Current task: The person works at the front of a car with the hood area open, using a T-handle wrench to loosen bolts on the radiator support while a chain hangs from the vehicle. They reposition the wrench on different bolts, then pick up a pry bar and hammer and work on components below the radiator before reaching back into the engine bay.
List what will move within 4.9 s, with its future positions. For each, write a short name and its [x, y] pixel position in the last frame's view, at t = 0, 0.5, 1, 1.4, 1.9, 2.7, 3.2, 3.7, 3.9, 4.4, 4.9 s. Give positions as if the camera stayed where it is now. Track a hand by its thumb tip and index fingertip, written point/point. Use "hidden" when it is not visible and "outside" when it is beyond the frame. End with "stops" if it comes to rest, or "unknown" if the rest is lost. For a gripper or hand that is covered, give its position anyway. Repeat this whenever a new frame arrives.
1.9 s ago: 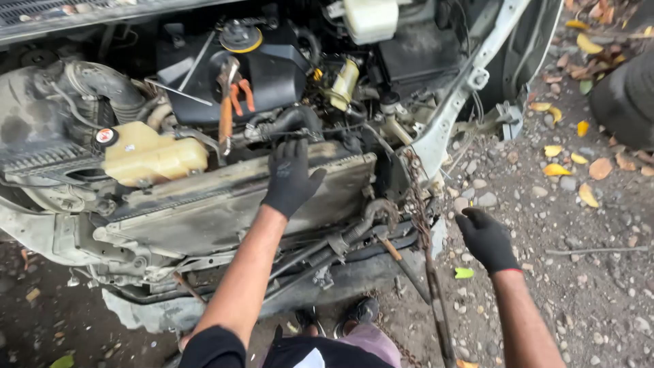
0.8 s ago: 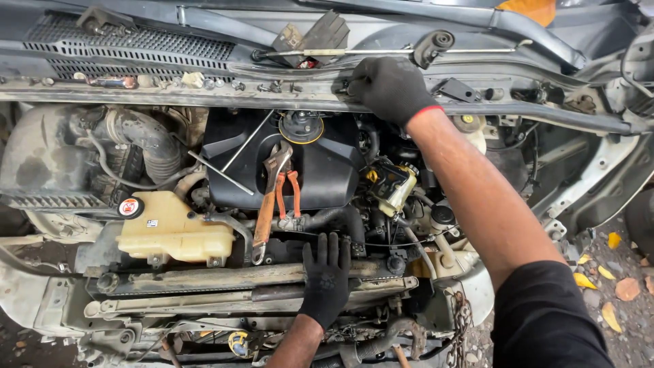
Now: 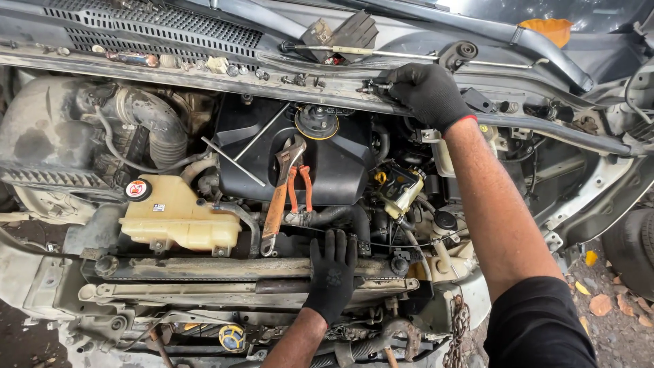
small metal bolt: [382, 86] [397, 103] [417, 125] [437, 148] [532, 274] [503, 285] [431, 91] [381, 49] [365, 34] hidden hidden
left hand: [365, 282]/[352, 238] [365, 278]/[352, 236] [361, 277]/[349, 236] [364, 274]/[350, 234] [370, 265]/[357, 227] [377, 262]/[364, 221] [368, 257]/[354, 212] [361, 247]/[350, 203] [360, 244]/[347, 201] [358, 241]/[345, 200] [348, 249]/[340, 206]
right hand: [394, 89]/[392, 80] [411, 70]/[403, 81] [423, 92]/[425, 90] [440, 159]/[450, 142] [534, 286]/[540, 275] [514, 293]/[506, 288] [432, 98]/[434, 94] [370, 47]/[370, 41] [370, 43]/[369, 35] [376, 39]/[377, 37] [435, 79]/[432, 79]

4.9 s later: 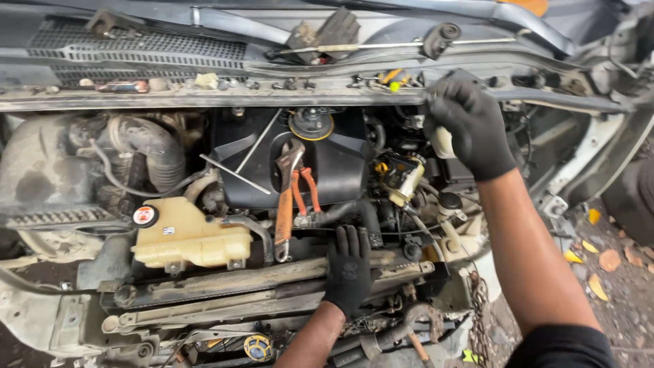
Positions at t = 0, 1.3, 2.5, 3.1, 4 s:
left hand: [382, 273]/[364, 232] [365, 257]/[355, 214] [369, 259]/[358, 218] [368, 259]/[356, 217] [362, 258]/[349, 215]
right hand: [435, 104]/[430, 103] [467, 303]/[458, 298] [458, 296]/[444, 295] [456, 294]/[444, 304] [463, 295]/[455, 298]

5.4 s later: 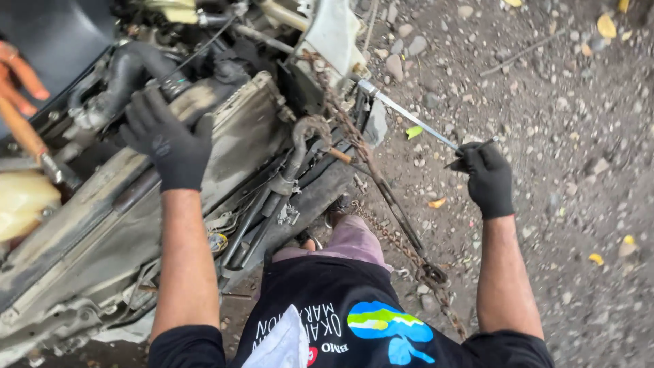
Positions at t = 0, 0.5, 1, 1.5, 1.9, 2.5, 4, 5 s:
silver T-handle socket wrench: [414, 120] [411, 146] [388, 141] [390, 137] [390, 135] [389, 143] stops
left hand: [206, 114]/[144, 87] [317, 141]/[331, 138] [300, 126]/[321, 114] [323, 147]/[323, 128] [309, 116]/[331, 109] [333, 108]/[337, 113] [325, 114]/[328, 118] [328, 107]/[332, 115]
right hand: [470, 150]/[463, 150] [457, 179]/[451, 175] [452, 172]/[450, 165] [447, 173]/[447, 158] [440, 152]/[437, 149] [450, 153]/[430, 170] [427, 170]/[437, 161] [463, 153]/[439, 162]

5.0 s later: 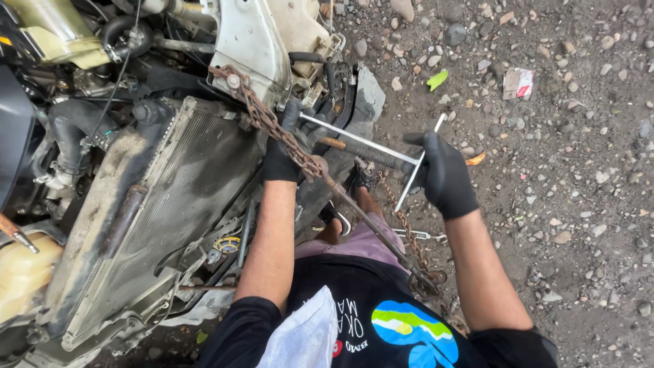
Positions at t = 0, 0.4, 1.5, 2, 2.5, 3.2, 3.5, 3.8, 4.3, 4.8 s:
silver T-handle socket wrench: [354, 136] [351, 144] [355, 139] [365, 130] [374, 134] [356, 143] [363, 148] [353, 148] [357, 149] [360, 142]
left hand: [291, 107]/[300, 112] [292, 112]/[298, 113] [293, 108]/[299, 110] [317, 122]/[327, 107] [316, 107]/[327, 99] [318, 115]/[326, 110] [309, 118]/[316, 119] [298, 118]/[307, 119] [297, 118]/[306, 118] [305, 120]/[315, 122]
right hand: [433, 135]/[414, 146] [397, 167]/[400, 139] [436, 136]/[414, 146] [401, 154]/[398, 146] [432, 138]/[414, 150] [389, 176]/[388, 155] [396, 163]/[393, 174] [416, 161]/[402, 163] [425, 165]/[443, 132] [410, 148]/[406, 167]

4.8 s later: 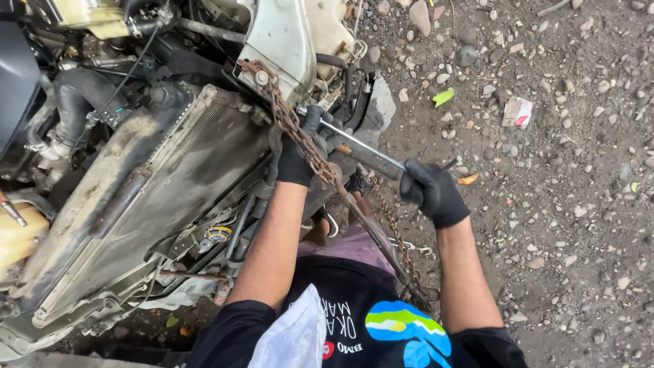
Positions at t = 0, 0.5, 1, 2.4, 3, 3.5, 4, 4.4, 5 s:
left hand: [308, 113]/[317, 116] [307, 109]/[313, 110] [304, 110]/[309, 111] [313, 116]/[326, 121] [319, 118]/[325, 131] [313, 118]/[323, 125] [309, 114]/[320, 119] [305, 117]/[316, 122] [310, 119]/[319, 125]
right hand: [412, 158]/[405, 176] [438, 161]/[413, 181] [417, 187]/[430, 158] [402, 177]/[410, 159] [429, 170]/[413, 174] [425, 191]/[449, 158] [406, 169]/[396, 178] [413, 177]/[414, 190] [420, 190]/[430, 159]

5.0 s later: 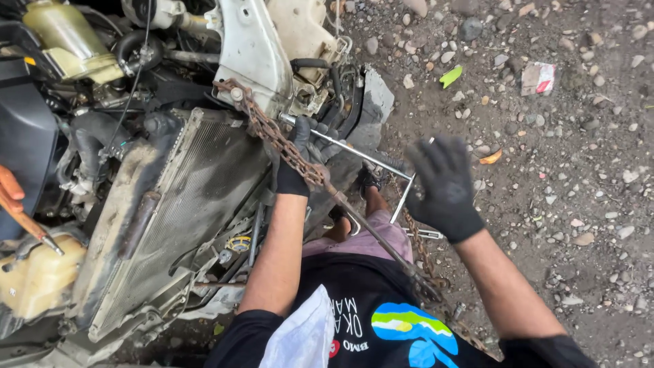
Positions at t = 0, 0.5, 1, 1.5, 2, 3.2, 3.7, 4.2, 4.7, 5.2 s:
silver T-handle socket wrench: [348, 148] [348, 142] [349, 143] [347, 139] [347, 143] [352, 145] [356, 145] [355, 144] [354, 144] [378, 121]
left hand: [300, 122]/[311, 127] [300, 117]/[311, 121] [299, 117]/[312, 121] [300, 119]/[312, 121] [300, 117]/[313, 120] [303, 119]/[317, 123] [307, 118]/[318, 123] [304, 118]/[317, 123] [304, 117]/[319, 126] [340, 98]/[351, 96]
right hand: [412, 181]/[416, 148] [402, 159]/[386, 169] [421, 162]/[415, 160] [385, 169]/[387, 162] [416, 154]/[408, 160] [406, 191]/[418, 157] [437, 171]/[431, 157] [409, 187]/[431, 158] [421, 166]/[417, 173] [396, 151]/[408, 148]

